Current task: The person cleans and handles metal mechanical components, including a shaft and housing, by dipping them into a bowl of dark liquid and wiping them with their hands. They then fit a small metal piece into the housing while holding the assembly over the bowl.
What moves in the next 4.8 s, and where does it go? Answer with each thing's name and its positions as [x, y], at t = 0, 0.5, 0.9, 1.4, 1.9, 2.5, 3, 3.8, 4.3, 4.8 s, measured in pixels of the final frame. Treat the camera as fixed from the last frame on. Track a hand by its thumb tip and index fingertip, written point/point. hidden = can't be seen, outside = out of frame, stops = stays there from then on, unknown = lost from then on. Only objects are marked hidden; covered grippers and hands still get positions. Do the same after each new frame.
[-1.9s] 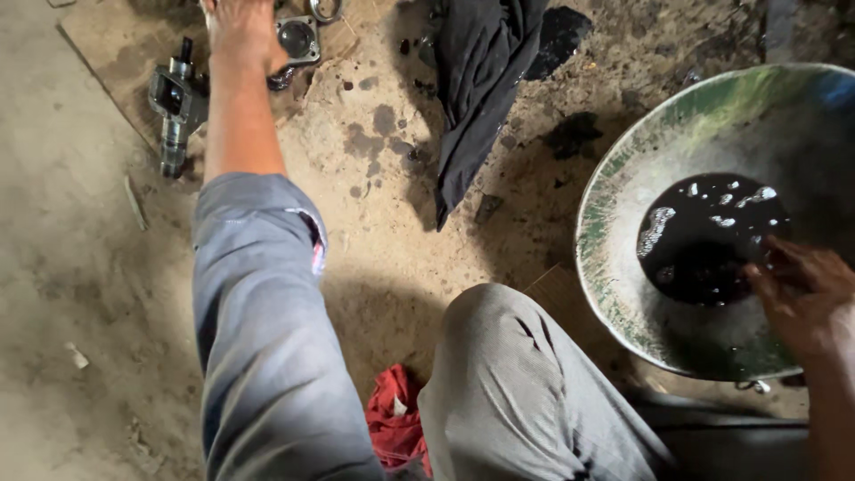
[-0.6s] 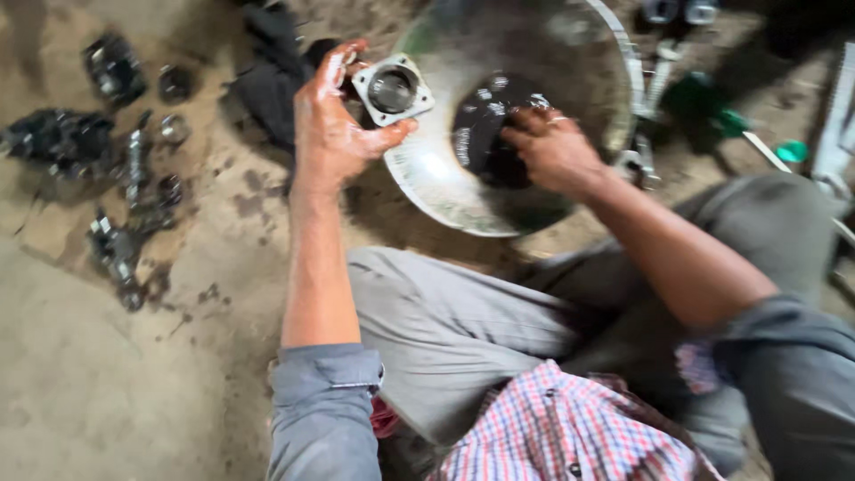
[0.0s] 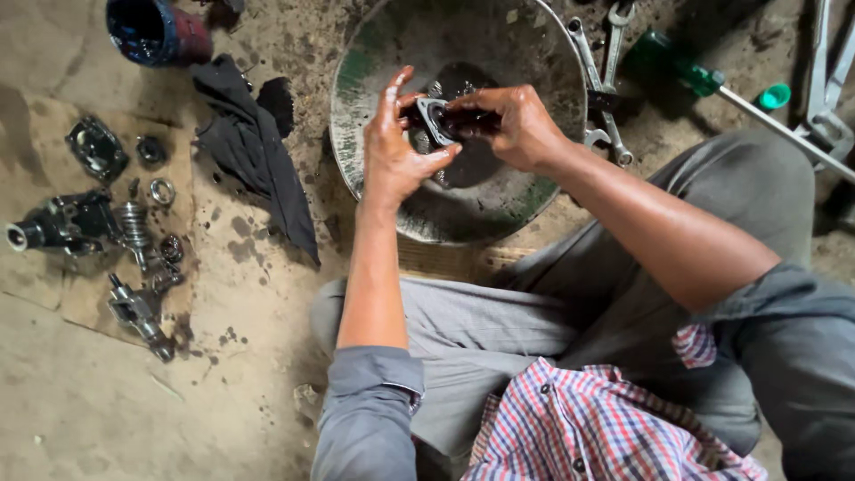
square metal bearing cover with four bolt holes: [434, 123] [445, 134] [453, 123] [417, 123] [437, 120] [444, 136] [450, 135] [424, 132] [439, 129] [440, 129]
small soaked checkered rag: [465, 123] [469, 130] [472, 138] [474, 145] [461, 129] hidden hidden [473, 123] [466, 130] [459, 152]
left hand: [457, 148]/[411, 68] [420, 104]/[460, 100] [435, 115]/[455, 90] [387, 98]/[420, 79] [420, 97]/[455, 98] [410, 102]/[463, 112] [423, 106]/[450, 99] [379, 89]/[432, 93] [416, 89]/[448, 95] [413, 93]/[447, 96]
right hand: [468, 133]/[452, 105] [457, 134]/[457, 116] [463, 124]/[472, 128] [490, 160]/[477, 147] [462, 137]/[453, 111] [465, 149]/[459, 134] [470, 125]/[467, 110] [499, 157]/[484, 132] [471, 145]/[463, 114] [467, 161]/[452, 141]

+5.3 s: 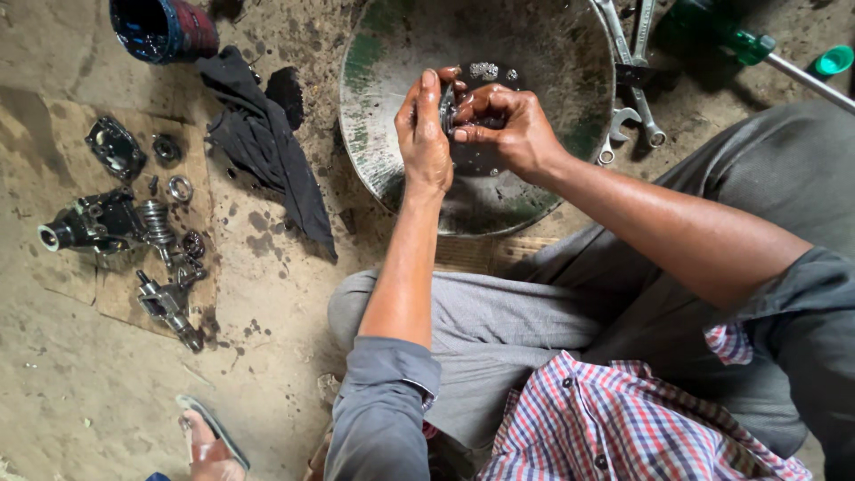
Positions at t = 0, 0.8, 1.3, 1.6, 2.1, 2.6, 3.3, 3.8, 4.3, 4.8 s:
square metal bearing cover with four bolt holes: [448, 110] [452, 129] [441, 126] [452, 119] [452, 117] [444, 117] [434, 106] [454, 94] [445, 96] [447, 106]
small soaked checkered rag: [474, 118] [474, 126] [472, 119] [482, 116] [480, 100] [466, 139] [481, 111] [480, 105] hidden hidden
left hand: [425, 79]/[453, 76] [424, 84]/[464, 94] [402, 80]/[446, 83] [420, 81]/[462, 81] [413, 84]/[463, 75] [399, 83]/[450, 85] [407, 75]/[426, 72] [439, 85]/[441, 65] [429, 86]/[433, 65] [440, 94]/[435, 61]
right hand: [458, 139]/[460, 120] [464, 122]/[471, 103] [468, 125]/[463, 107] [463, 120]/[466, 104] [473, 109]/[471, 88] [467, 146]/[468, 131] [489, 127]/[474, 103] [467, 110]/[478, 111] [464, 120]/[456, 98] [462, 108]/[467, 107]

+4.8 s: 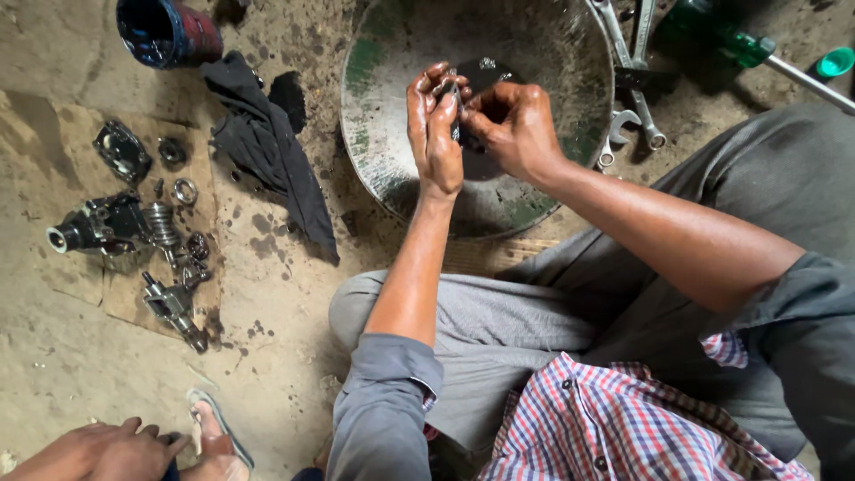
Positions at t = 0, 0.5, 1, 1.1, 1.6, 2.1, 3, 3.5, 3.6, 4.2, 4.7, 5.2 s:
square metal bearing cover with four bolt holes: [454, 112] [435, 113] [449, 105] [449, 105] [459, 106] [433, 108] [406, 119] [414, 131] [407, 126] [402, 126] [405, 132] [411, 129]
small soaked checkered rag: hidden hidden hidden hidden hidden [480, 136] [506, 158] stops
broad hacksaw blade: [643, 79] [643, 79] [643, 79] [643, 79] [643, 79] [643, 79] [647, 66] outside outside [462, 132] [482, 111] [464, 80]
left hand: [447, 100]/[444, 68] [394, 92]/[414, 64] [418, 82]/[439, 68] [423, 83]/[442, 68] [430, 85]/[443, 58] [386, 75]/[417, 59] [381, 97]/[384, 77] [360, 100]/[396, 77] [355, 97]/[392, 75] [352, 98]/[386, 81] [359, 104]/[391, 85] [366, 100]/[395, 81]
right hand: [469, 114]/[473, 113] [499, 135]/[496, 124] [465, 123]/[461, 104] [463, 119]/[461, 103] [473, 105]/[471, 100] [487, 143]/[479, 129] [670, 66]/[690, 35] outside [591, 13]/outside [497, 145]/[499, 116] [509, 117]/[498, 107] [507, 106]/[505, 97]

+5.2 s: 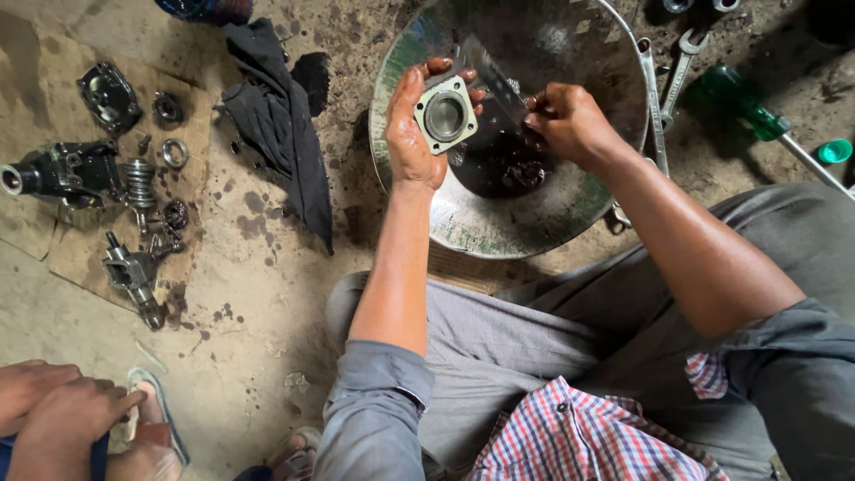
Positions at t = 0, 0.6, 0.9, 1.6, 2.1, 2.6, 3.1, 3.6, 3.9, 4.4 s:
square metal bearing cover with four bolt holes: [445, 115] [473, 122] [485, 124] [491, 128] [492, 127] [492, 132] [483, 115] [492, 112] [497, 113] [501, 124]
broad hacksaw blade: [498, 84] [561, 51] [571, 55] [566, 65] [560, 68] [563, 62] [596, 46] [605, 51] [592, 64] [591, 54]
left hand: [410, 76]/[440, 65] [483, 111]/[474, 91] [496, 116]/[487, 91] [503, 121]/[494, 100] [505, 127]/[497, 105] [506, 129]/[496, 107] [499, 111]/[487, 88] [499, 106]/[480, 87] [507, 108]/[488, 86] [517, 115]/[506, 91]
right hand: [529, 120]/[528, 112] [522, 83]/[532, 74] [521, 86]/[526, 85] [521, 93]/[521, 93] [512, 97]/[517, 99] [513, 100]/[515, 103] [530, 91]/[540, 71] [537, 72]/[546, 64] [527, 80]/[527, 87] [528, 83]/[529, 87]

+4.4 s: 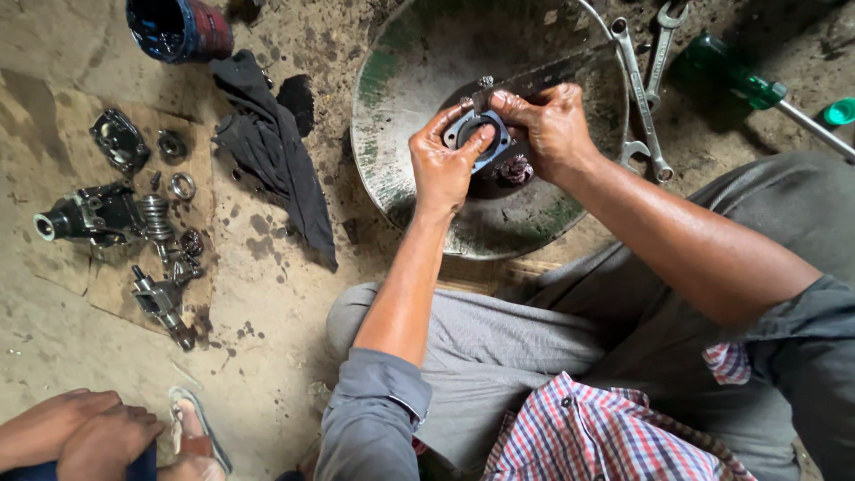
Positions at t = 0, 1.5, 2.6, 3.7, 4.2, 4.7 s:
broad hacksaw blade: [545, 75] [530, 94] [523, 99] [544, 76] stops
left hand: [491, 129]/[477, 106] [497, 146]/[482, 126] [485, 154]/[465, 101] [471, 134]/[453, 102] [459, 120]/[456, 105] [455, 114]/[458, 105]
right hand: [496, 98]/[497, 102] [486, 117]/[490, 114] [483, 131]/[489, 122] [504, 90]/[502, 94] [508, 87]/[507, 93] [501, 94]/[501, 98]

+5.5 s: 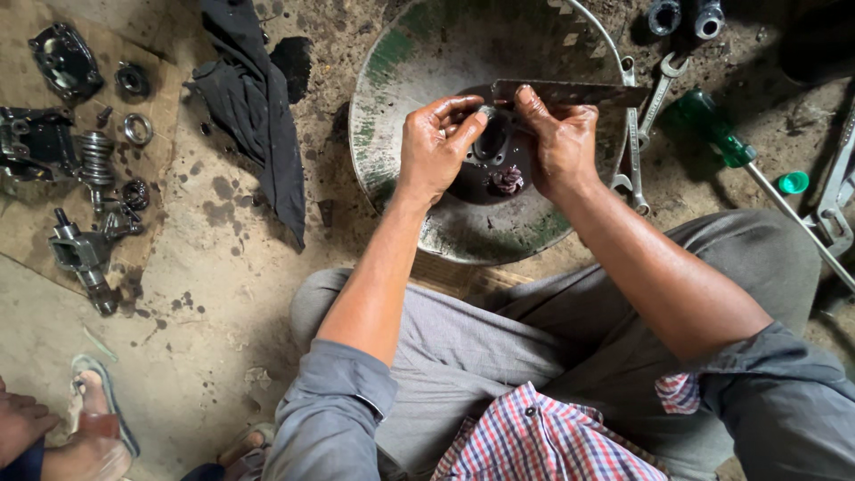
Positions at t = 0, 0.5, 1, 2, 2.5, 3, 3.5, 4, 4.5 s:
square metal bearing cover with four bolt holes: [488, 136] [485, 131] [490, 133] [484, 133] [486, 140] [431, 93] [415, 89] [442, 82] [473, 89]
small soaked checkered rag: [506, 179] [506, 179] [506, 179] [506, 179] [506, 179] [506, 179] [498, 154] [489, 127] [491, 138]
broad hacksaw blade: [569, 94] [570, 89] [558, 95] [559, 87] [557, 89] [607, 104] [649, 117] stops
left hand: [481, 115]/[480, 101] [472, 112]/[475, 93] [476, 120]/[477, 95] [472, 112]/[475, 98] [473, 118]/[474, 114] [401, 77]/[404, 90] [381, 75]/[384, 79] [416, 81]/[415, 84] [449, 89]/[442, 91]
right hand: [521, 93]/[519, 97] [519, 90]/[518, 92] [501, 105]/[505, 97] [515, 94]/[514, 98] [515, 91]/[514, 94] [674, 101]/[715, 93] [515, 163]/[498, 144] [471, 135]/[486, 106] [478, 123]/[484, 108]

